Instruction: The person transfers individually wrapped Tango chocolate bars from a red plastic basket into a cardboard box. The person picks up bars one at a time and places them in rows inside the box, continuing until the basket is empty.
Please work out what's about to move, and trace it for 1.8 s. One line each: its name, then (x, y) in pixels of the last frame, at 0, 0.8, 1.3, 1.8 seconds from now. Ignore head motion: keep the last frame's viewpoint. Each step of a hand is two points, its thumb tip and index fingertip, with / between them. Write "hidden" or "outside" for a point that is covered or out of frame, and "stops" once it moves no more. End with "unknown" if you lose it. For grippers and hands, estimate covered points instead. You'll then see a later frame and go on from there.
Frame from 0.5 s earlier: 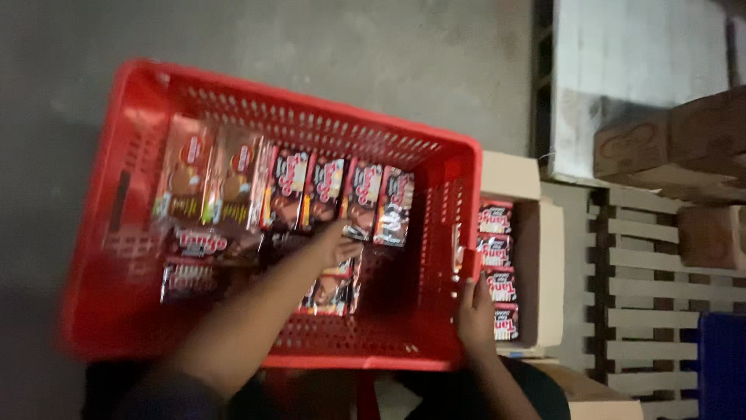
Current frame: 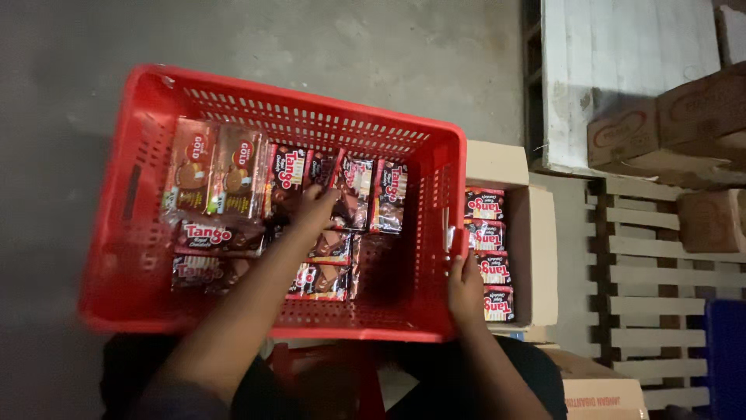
Tango chocolate bar: (353, 190) (408, 391) (515, 343) (525, 253)
left hand: (341, 193)/(331, 191) (389, 371)/(383, 364) outside unknown
right hand: (457, 254)/(461, 244) (433, 391)/(427, 354) (536, 361)/(538, 364) (542, 262)/(542, 264)

